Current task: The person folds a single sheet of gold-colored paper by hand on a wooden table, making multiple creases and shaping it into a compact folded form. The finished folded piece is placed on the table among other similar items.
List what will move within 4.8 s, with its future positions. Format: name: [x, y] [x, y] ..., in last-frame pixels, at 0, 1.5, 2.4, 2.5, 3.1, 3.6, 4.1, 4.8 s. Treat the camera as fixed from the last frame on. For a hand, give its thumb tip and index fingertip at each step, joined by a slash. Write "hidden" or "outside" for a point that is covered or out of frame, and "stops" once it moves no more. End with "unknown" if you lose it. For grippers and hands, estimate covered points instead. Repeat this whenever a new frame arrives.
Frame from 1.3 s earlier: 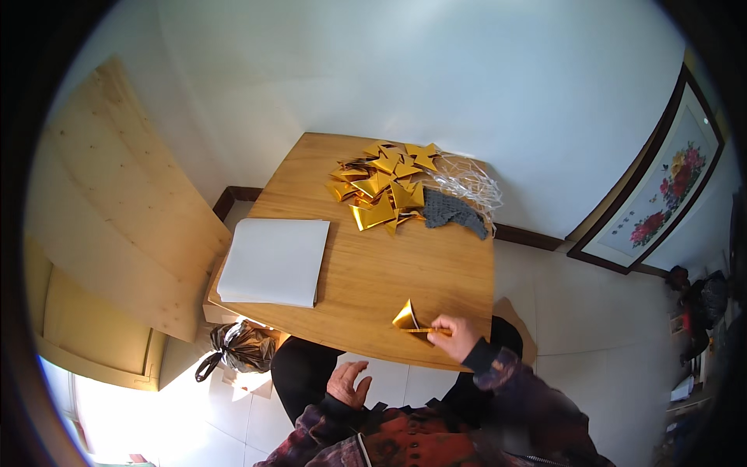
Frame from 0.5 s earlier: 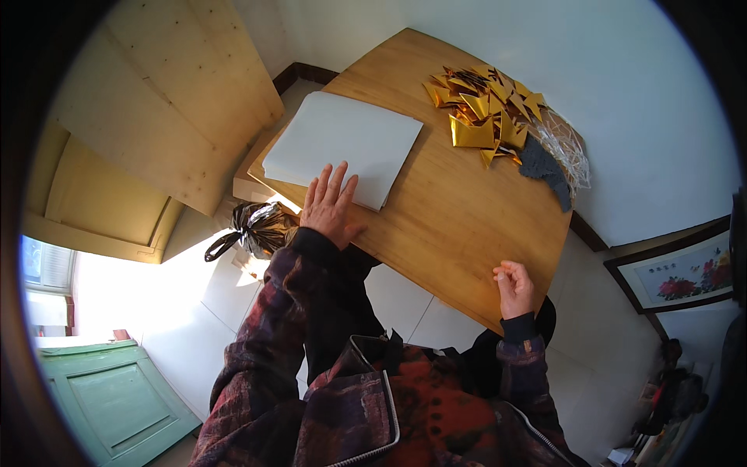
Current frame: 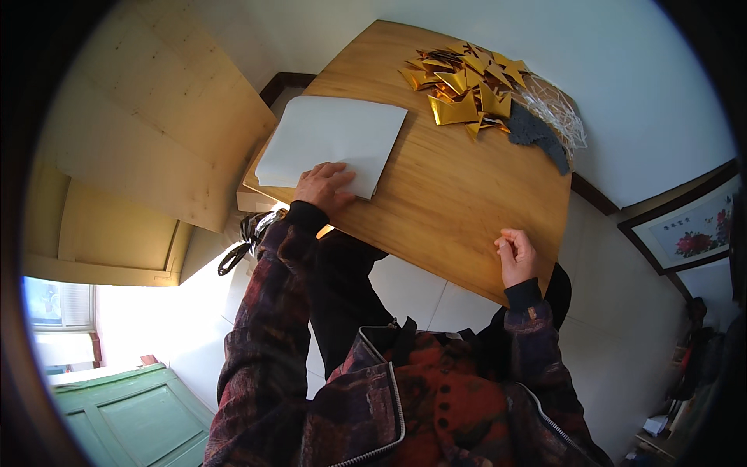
gold paper sheet with white back: [334, 144] [480, 230] [508, 247] [510, 250] [509, 243] stops
left hand: [348, 198]/[351, 176] [481, 282]/[484, 281] [414, 270]/[432, 262] [419, 260]/[427, 255] [435, 220]/[429, 226] [437, 214]/[433, 221] [430, 216]/[424, 219] [435, 216]/[431, 223]
right hand: [502, 241]/[501, 234] [521, 292]/[523, 265] [533, 302]/[533, 299] [537, 297]/[536, 295] [539, 276]/[558, 257] [541, 268]/[543, 264] stops

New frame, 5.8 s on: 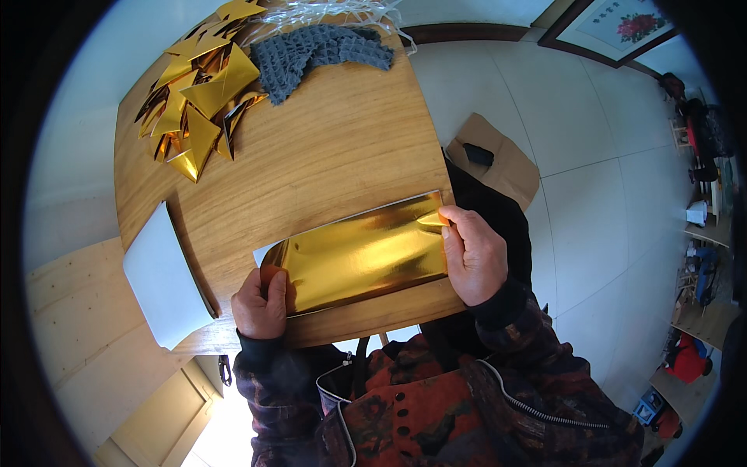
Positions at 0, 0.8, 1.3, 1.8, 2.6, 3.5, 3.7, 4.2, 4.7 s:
gold paper sheet with white back: [357, 253] [357, 253] [357, 252] [358, 244] [358, 234] [353, 235] [355, 235] [349, 241] [348, 243]
left hand: [279, 272]/[282, 281] [280, 272]/[282, 281] [280, 269]/[281, 278] [288, 256]/[283, 263] [279, 248]/[266, 240] [382, 308]/[353, 267] [343, 313]/[310, 287] [423, 301]/[398, 257] [446, 299]/[443, 249]
right hand: [451, 228]/[446, 211] [450, 228]/[445, 209] [449, 224]/[446, 206] [445, 220]/[449, 205] [430, 237]/[446, 188] [432, 232]/[442, 185] [435, 231]/[444, 188] [428, 233]/[435, 189] [449, 226]/[435, 195]

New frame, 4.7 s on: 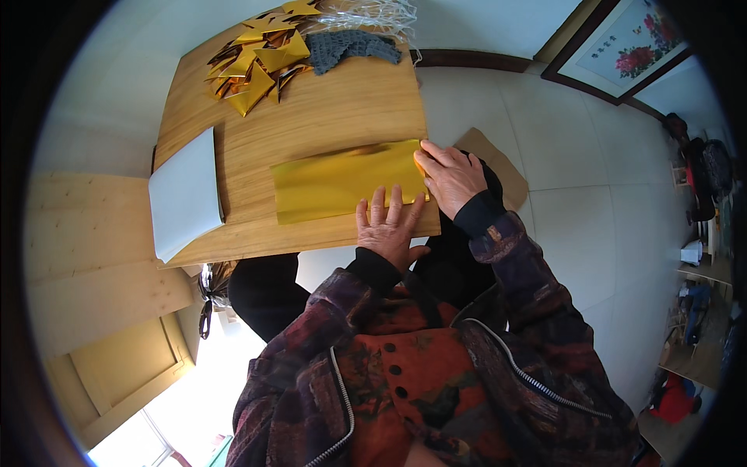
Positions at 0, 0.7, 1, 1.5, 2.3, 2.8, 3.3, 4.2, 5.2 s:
gold paper sheet with white back: [348, 182] [348, 179] [351, 176] [356, 181] [353, 180] [352, 194] [342, 197] [337, 201] [335, 198]
left hand: [423, 252]/[422, 196] [424, 233]/[412, 186] [413, 198]/[390, 159] [326, 202]/[303, 171] [328, 203]/[298, 172] [315, 203]/[301, 160] [318, 203]/[311, 162] [295, 183]/[306, 155] [294, 183]/[302, 158]
right hand: [429, 182]/[420, 156] [419, 190]/[423, 153] [424, 188]/[426, 151] [422, 191]/[425, 152] [418, 174]/[421, 140] [419, 206]/[420, 174] [377, 242]/[373, 201] [379, 254]/[373, 212] [383, 251]/[377, 210]

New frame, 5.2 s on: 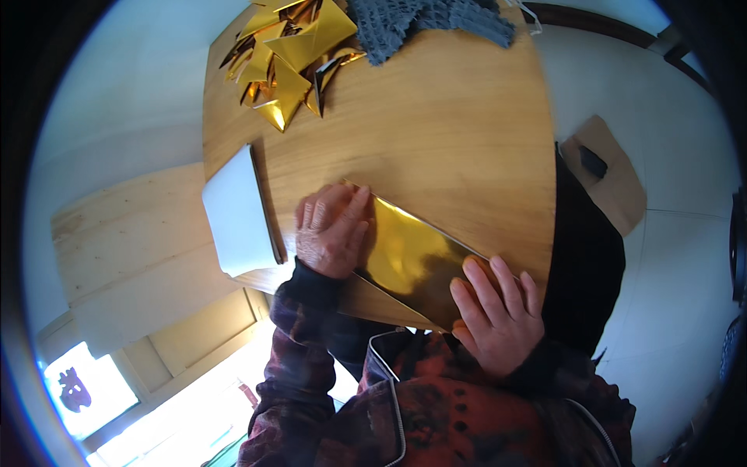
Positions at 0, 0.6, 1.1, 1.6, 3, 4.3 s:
gold paper sheet with white back: [411, 258] [427, 246] [435, 221] [427, 216] stops
left hand: [360, 223]/[368, 193] [432, 271]/[420, 225] [439, 247]/[446, 203] [465, 310]/[475, 259] [457, 279]/[467, 250] [455, 295]/[473, 264]
right hand: [462, 330]/[463, 286] [467, 303]/[467, 266] [489, 283]/[489, 247] [511, 283]/[513, 250] [465, 283]/[485, 230] [507, 307]/[519, 260]

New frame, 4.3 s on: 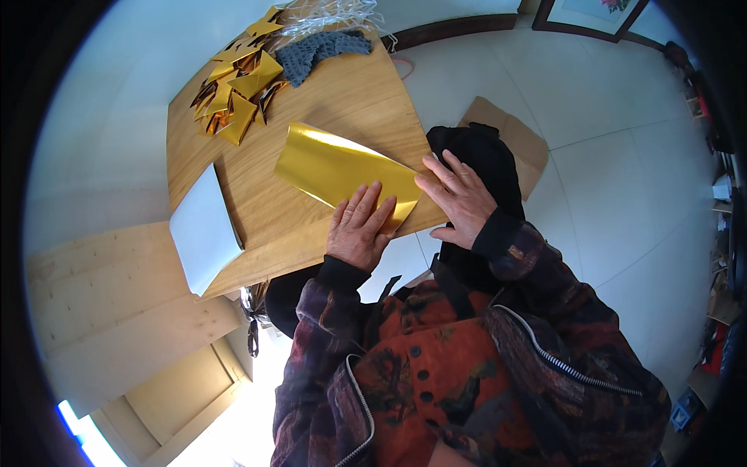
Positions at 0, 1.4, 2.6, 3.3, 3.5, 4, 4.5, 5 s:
gold paper sheet with white back: [348, 174] [344, 166] [346, 173] [342, 168] [339, 166] [334, 159] stops
left hand: [389, 235]/[391, 198] [373, 178]/[358, 185] [367, 178]/[351, 187] [371, 176]/[355, 186] [370, 172]/[357, 180] [351, 187]/[346, 183] [355, 191]/[352, 177] [385, 227]/[360, 187]
right hand: [435, 228]/[422, 178] [427, 185]/[437, 182] [378, 254]/[372, 192] [383, 252]/[380, 193] [386, 250]/[382, 190] [391, 237]/[387, 183] [395, 227]/[376, 188] [397, 230]/[381, 186]

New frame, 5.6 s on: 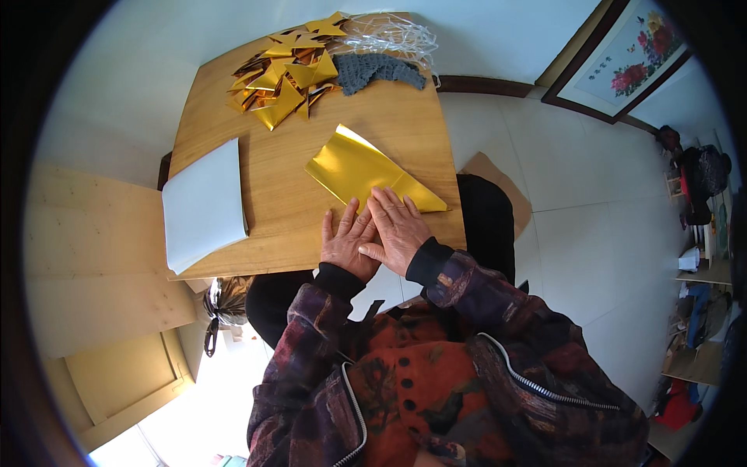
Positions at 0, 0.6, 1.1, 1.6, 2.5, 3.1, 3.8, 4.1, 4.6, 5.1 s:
gold paper sheet with white back: [369, 174] [368, 176] [371, 177] [371, 174] [371, 240] [393, 226] [390, 208] [378, 206] [382, 203] [402, 208]
left hand: [385, 246]/[378, 210] [386, 246]/[377, 205] [377, 241]/[375, 205] [388, 210]/[385, 201] [375, 204]/[361, 182] [358, 208]/[355, 198] [356, 214]/[361, 189] [352, 221]/[346, 187] [351, 204]/[355, 180] [392, 256]/[389, 195]
right hand: [365, 248]/[376, 199] [417, 254]/[432, 204] [436, 249]/[451, 205] unknown

